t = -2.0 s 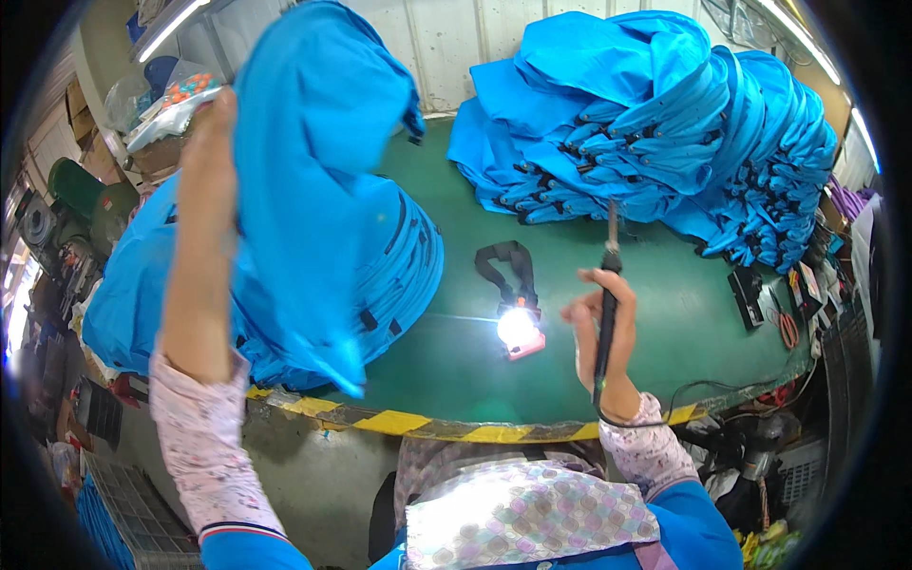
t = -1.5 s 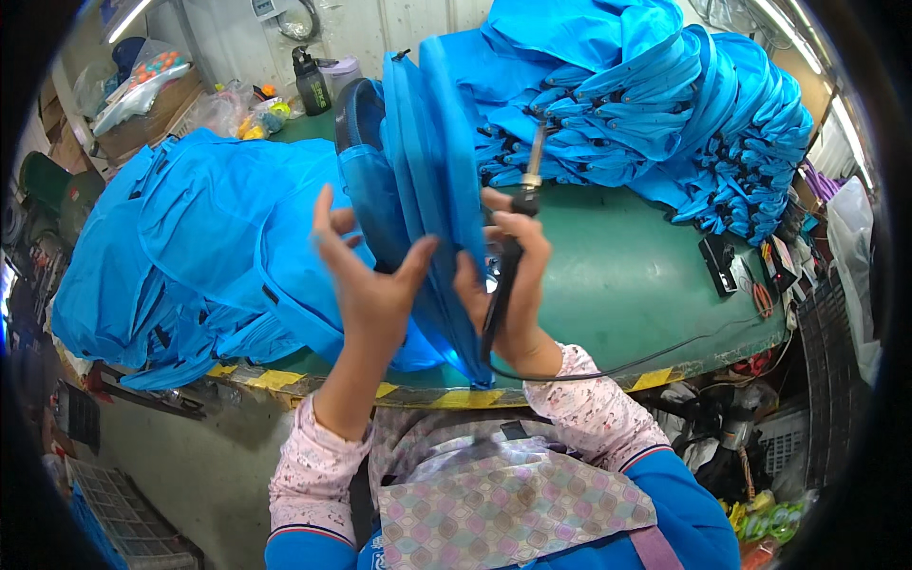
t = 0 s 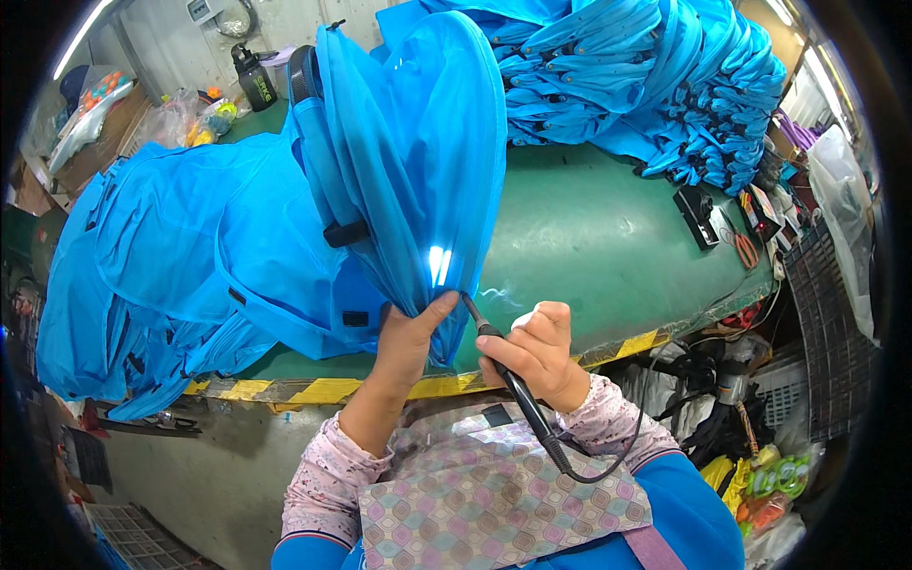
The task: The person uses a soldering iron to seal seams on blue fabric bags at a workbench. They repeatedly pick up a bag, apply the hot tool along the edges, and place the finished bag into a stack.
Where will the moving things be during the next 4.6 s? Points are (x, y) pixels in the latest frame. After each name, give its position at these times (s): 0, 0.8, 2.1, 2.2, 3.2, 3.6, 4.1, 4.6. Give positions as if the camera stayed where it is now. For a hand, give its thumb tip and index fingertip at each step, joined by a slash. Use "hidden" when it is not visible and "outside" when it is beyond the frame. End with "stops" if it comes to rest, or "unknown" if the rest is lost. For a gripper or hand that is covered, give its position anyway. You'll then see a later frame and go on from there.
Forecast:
black soldering iron: (506, 368) (500, 256) (482, 379) (483, 379) (578, 209) (507, 191) (663, 220) (535, 186)
blue fabric bag with bear print: (399, 185) (414, 194) (408, 198) (408, 198) (403, 206) (387, 194) (342, 185) (347, 191)
left hand: (452, 296)/(443, 275) (428, 308)/(417, 283) (431, 308)/(411, 288) (432, 309)/(412, 288) (428, 324)/(408, 295) (372, 297)/(352, 295) (218, 56)/outside (339, 300)/(338, 257)
right hand: (482, 347)/(483, 336) (450, 291)/(480, 254) (456, 358)/(449, 348) (457, 359)/(450, 349) (531, 227)/(561, 192) (478, 210)/(490, 179) (561, 220)/(652, 191) (476, 196)/(515, 170)

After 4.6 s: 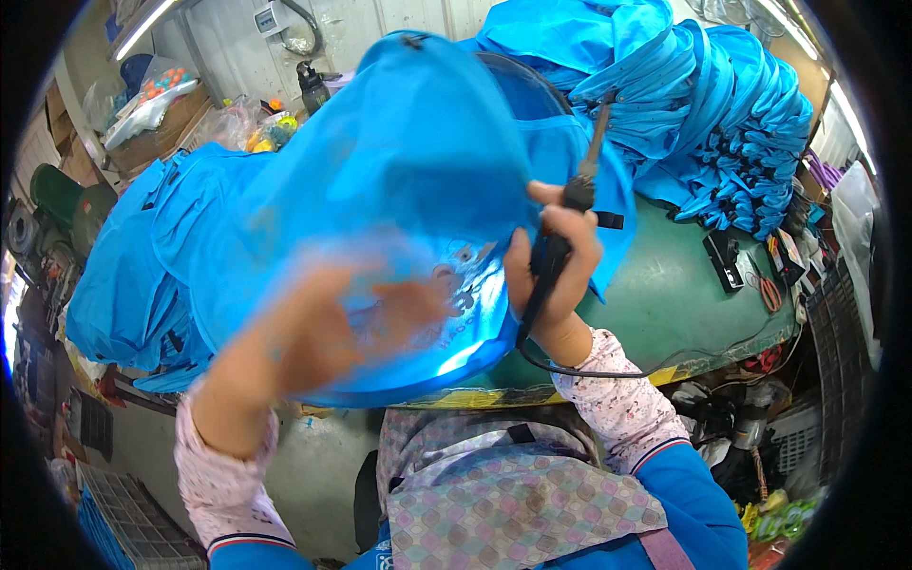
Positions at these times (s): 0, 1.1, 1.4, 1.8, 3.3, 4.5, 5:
black soldering iron: (569, 221) (545, 399) (524, 398) (551, 312) (624, 244) (648, 236) (605, 231)
blue fabric bag with bear print: (413, 214) (465, 216) (473, 221) (480, 216) (485, 201) (598, 62) (562, 53)
left hand: (398, 303)/(400, 267) (478, 321)/(460, 293) (479, 316)/(472, 305) (477, 320)/(471, 307) (486, 327)/(456, 295) (637, 73)/(632, 40) (339, 272)/(321, 253)
right hand: (519, 227)/(552, 207) (517, 385)/(521, 368) (504, 378)/(503, 368) (510, 340)/(516, 314) (583, 241)/(622, 213) (620, 244)/(643, 224) (580, 243)/(596, 219)

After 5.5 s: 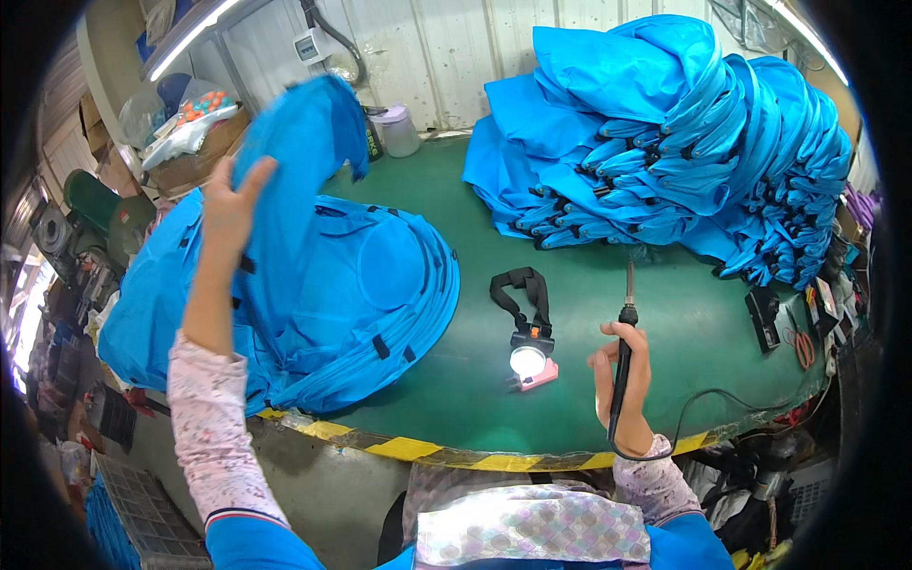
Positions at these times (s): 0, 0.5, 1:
black soldering iron: (626, 342) (541, 316) (615, 320)
blue fabric bag: (285, 214) (441, 273) (496, 285)
left hand: (273, 161)/(252, 165) (435, 243)/(405, 230) (526, 443)/(498, 440)
right hand: (598, 353)/(614, 326) (484, 350)/(524, 305) (562, 321)/(607, 298)

